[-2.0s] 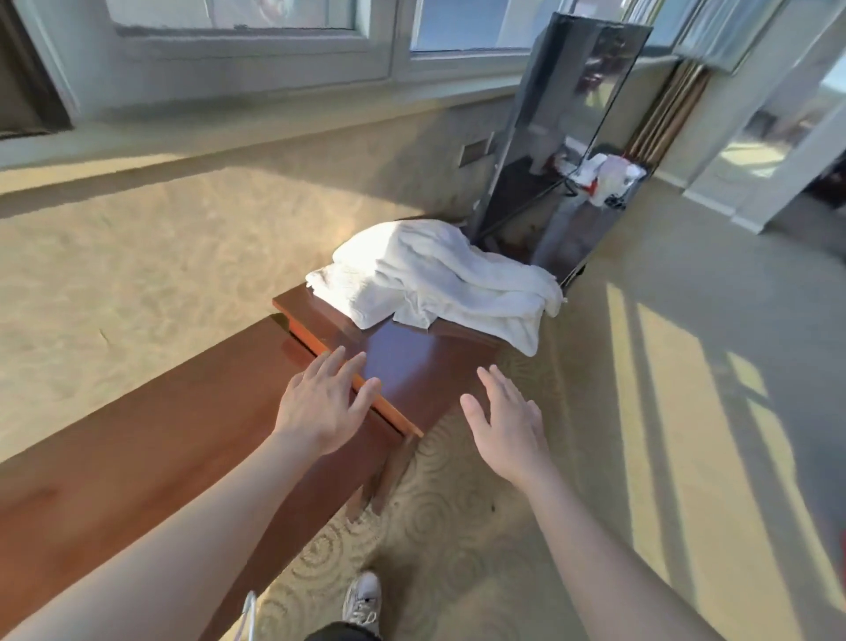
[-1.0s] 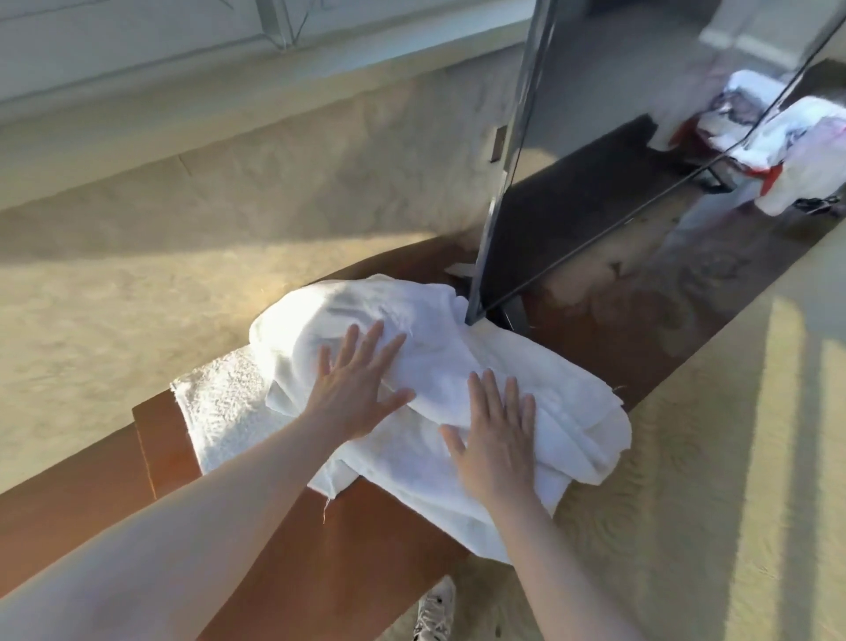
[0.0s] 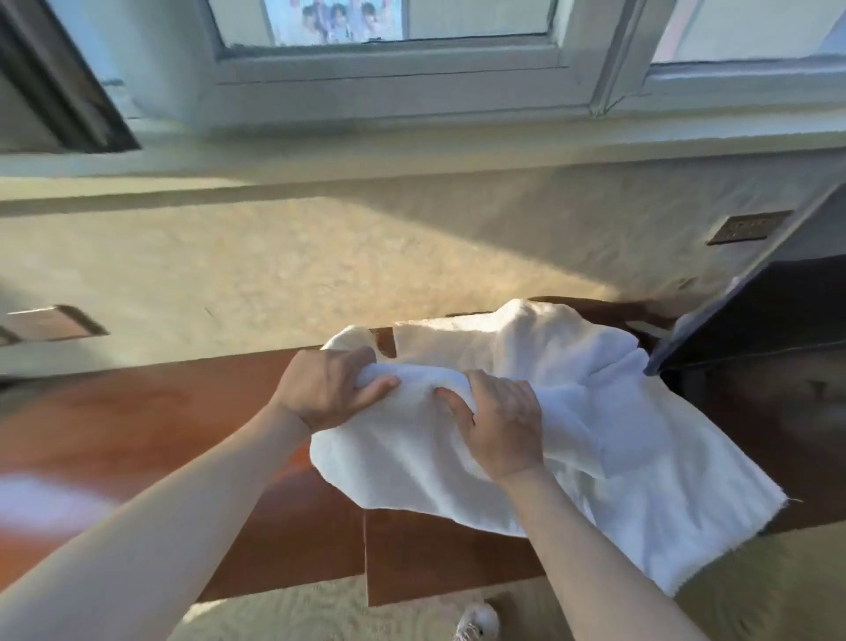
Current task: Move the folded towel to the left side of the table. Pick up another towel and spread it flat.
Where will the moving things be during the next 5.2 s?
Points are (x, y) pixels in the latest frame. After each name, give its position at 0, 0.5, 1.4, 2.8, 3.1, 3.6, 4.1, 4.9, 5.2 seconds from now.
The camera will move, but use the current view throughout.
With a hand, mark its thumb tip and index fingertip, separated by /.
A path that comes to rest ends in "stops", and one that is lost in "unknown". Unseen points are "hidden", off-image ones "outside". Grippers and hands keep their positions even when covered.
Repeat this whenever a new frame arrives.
white terry towel with frayed edges: (443, 436) (61, 561) (92, 482) (132, 474) (150, 479) (169, 472) (161, 483) (145, 478) (139, 473)
left hand: (395, 377)/(359, 372) outside (10, 449)/(43, 434) (227, 392)/(234, 371) (246, 409)/(239, 399) (251, 380)/(249, 350) (165, 400)/(151, 427) (135, 413)/(149, 433) (115, 397)/(131, 395)
right hand: (448, 379)/(470, 384) (29, 506)/(119, 485) (88, 449)/(135, 413) (247, 458)/(289, 447) (284, 464)/(298, 473) (305, 461)/(335, 463) (177, 501)/(190, 526) (105, 535)/(130, 526) (94, 529)/(124, 524)

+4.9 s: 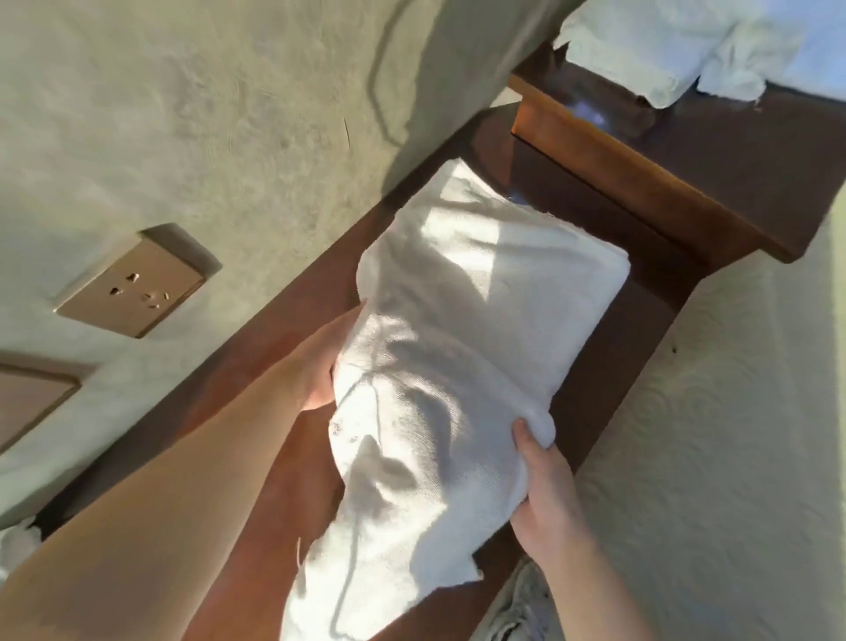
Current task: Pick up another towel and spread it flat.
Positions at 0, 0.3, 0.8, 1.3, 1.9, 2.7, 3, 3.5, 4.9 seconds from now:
white terry towel with frayed edges: (436, 377) (420, 381) (422, 405) (412, 444) (380, 495) (336, 531) (314, 547) (296, 531) (380, 404)
left hand: (392, 306)/(410, 325) (336, 317)/(325, 317) (325, 382)/(327, 381) (326, 451)/(313, 431) (271, 488)/(255, 477) (198, 603)/(189, 549) (144, 567)/(114, 576) (303, 617)/(295, 536) (473, 310)/(433, 280)
right hand: (514, 418)/(500, 405) (500, 422)/(498, 406) (483, 483)/(462, 464) (419, 572)/(420, 543) outside outside outside outside (468, 283)/(447, 256)

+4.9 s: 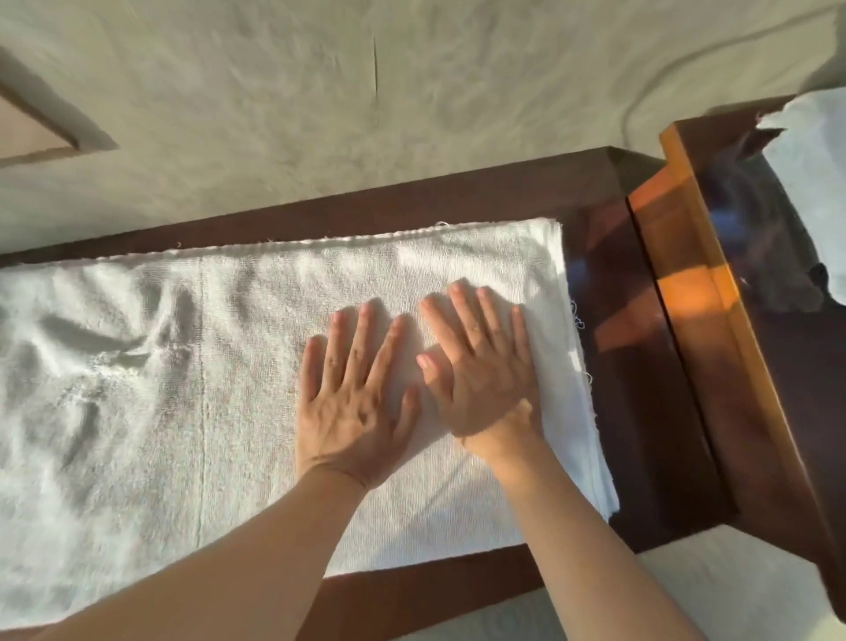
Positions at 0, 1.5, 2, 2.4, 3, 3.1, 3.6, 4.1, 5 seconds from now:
white terry towel with frayed edges: (218, 423) (232, 407) (235, 407) (228, 409) (216, 419) (209, 422) (187, 425) (181, 417) (156, 422)
left hand: (413, 383)/(395, 316) (411, 391)/(396, 317) (414, 390)/(397, 318) (414, 392)/(397, 318) (386, 398)/(379, 332) (332, 409)/(354, 350) (72, 446)/(79, 378) outside outside
right hand: (434, 347)/(437, 297) (517, 415)/(546, 362) (567, 390)/(576, 388) (502, 406)/(515, 355) (466, 428)/(513, 379) (395, 434)/(447, 381) (122, 467)/(176, 401) (132, 474)/(174, 399) (136, 477)/(172, 401)

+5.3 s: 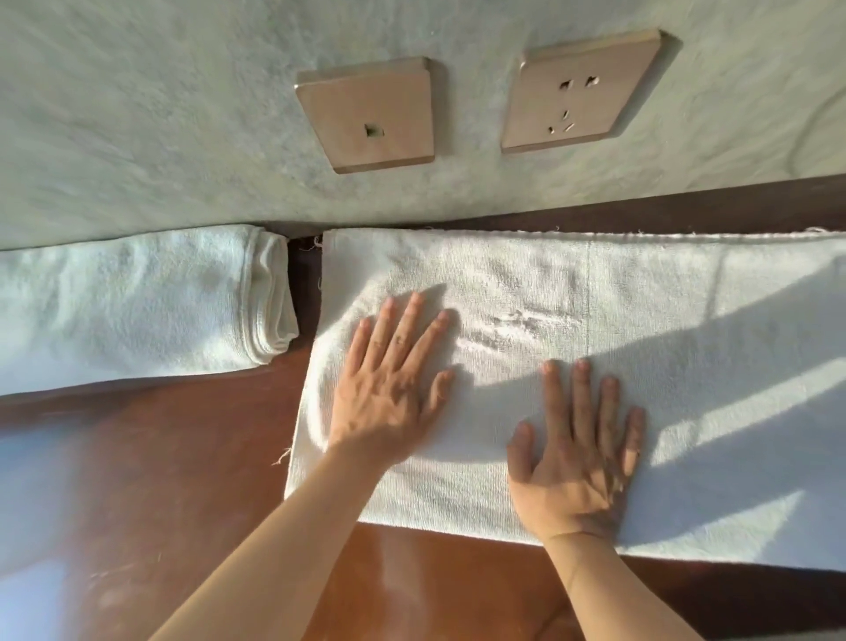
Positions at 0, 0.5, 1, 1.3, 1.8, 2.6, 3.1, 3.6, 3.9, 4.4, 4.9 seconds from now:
white terry towel with frayed edges: (588, 383) (588, 378) (586, 380) (588, 376) (584, 381) (581, 381) (587, 381) (580, 379) (587, 382) (600, 386) (608, 387)
left hand: (451, 368)/(442, 308) (385, 316)/(318, 295) (393, 310)/(374, 280) (382, 278)/(400, 250) (368, 265)/(318, 236) (494, 356)/(494, 294) (459, 364)/(452, 309) (467, 403)/(457, 335) (400, 291)/(384, 240) (496, 364)/(479, 304) (766, 373)/(744, 314)
right hand: (531, 424)/(564, 367) (533, 426)/(566, 368) (532, 431)/(565, 366) (531, 431)/(564, 366) (528, 432)/(563, 364) (532, 424)/(561, 367) (530, 425)/(563, 366) (532, 424)/(565, 365) (532, 428)/(562, 367) (539, 420)/(561, 365) (790, 358)/(785, 311)

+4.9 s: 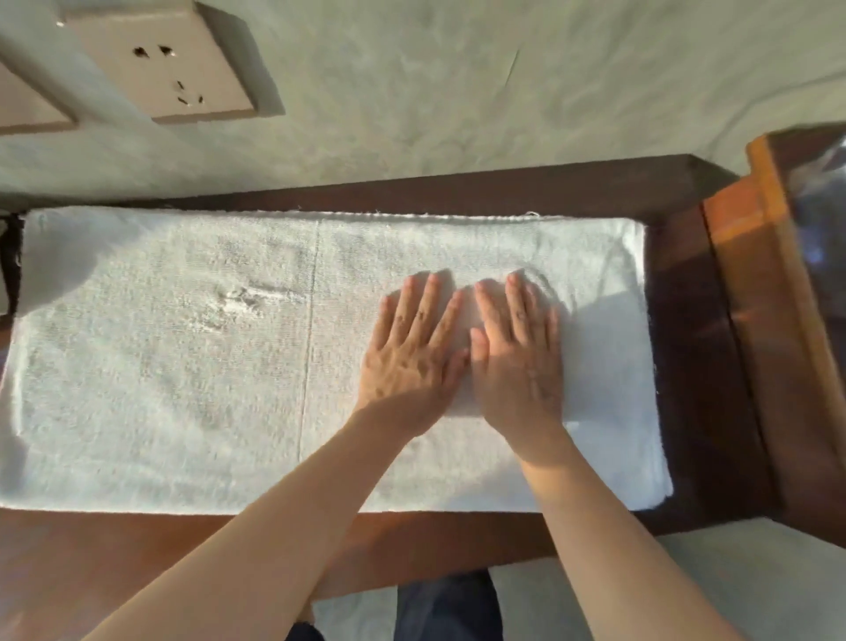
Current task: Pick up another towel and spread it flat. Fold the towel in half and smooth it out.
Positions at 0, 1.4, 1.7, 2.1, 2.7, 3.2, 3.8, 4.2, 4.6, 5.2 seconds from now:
white terry towel with frayed edges: (324, 359) (260, 365) (124, 357) (147, 361) (180, 357) (228, 385) (243, 393) (238, 387) (239, 380) (236, 366)
left hand: (459, 343)/(451, 289) (355, 229)/(358, 228) (22, 230)/(18, 215) (22, 340)/(1, 285) (181, 399)/(126, 346) (161, 317)/(187, 275) (147, 324)/(145, 295) (99, 250)/(83, 244) (179, 316)/(166, 270) (222, 394)/(198, 336)
right hand: (486, 329)/(493, 287) (256, 375)/(274, 371) outside outside (201, 327)/(180, 298) (247, 442)/(267, 391) (317, 244)/(328, 235) (342, 219)/(346, 222) (340, 214)/(346, 212) (336, 324)/(372, 273)

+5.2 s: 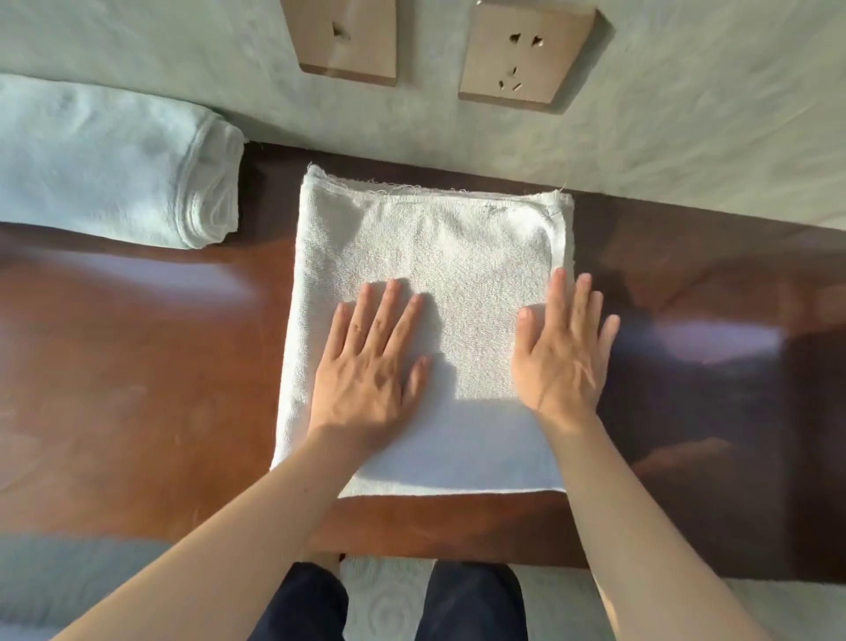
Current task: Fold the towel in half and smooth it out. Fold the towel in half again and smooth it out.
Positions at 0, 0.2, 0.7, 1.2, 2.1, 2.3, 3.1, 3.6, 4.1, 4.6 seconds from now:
white terry towel with frayed edges: (430, 330) (430, 334) (441, 331) (441, 328) (440, 333) (440, 329) (441, 327) (466, 243) (457, 237) (452, 233)
left hand: (421, 353)/(410, 294) (421, 352)/(405, 287) (420, 349)/(404, 285) (415, 352)/(405, 285) (398, 391)/(399, 329) (382, 377)/(381, 314) (357, 452)/(385, 410) (414, 200)/(358, 211) (416, 161)/(403, 151) (404, 209)/(407, 162)
right hand: (531, 313)/(566, 275) (447, 319)/(453, 263) (514, 245)/(534, 200) (444, 395)/(472, 339) (448, 401)/(475, 337) (451, 396)/(477, 336) (468, 479)/(463, 404) (572, 223)/(580, 227) (547, 174)/(570, 188) (523, 208)/(526, 178)

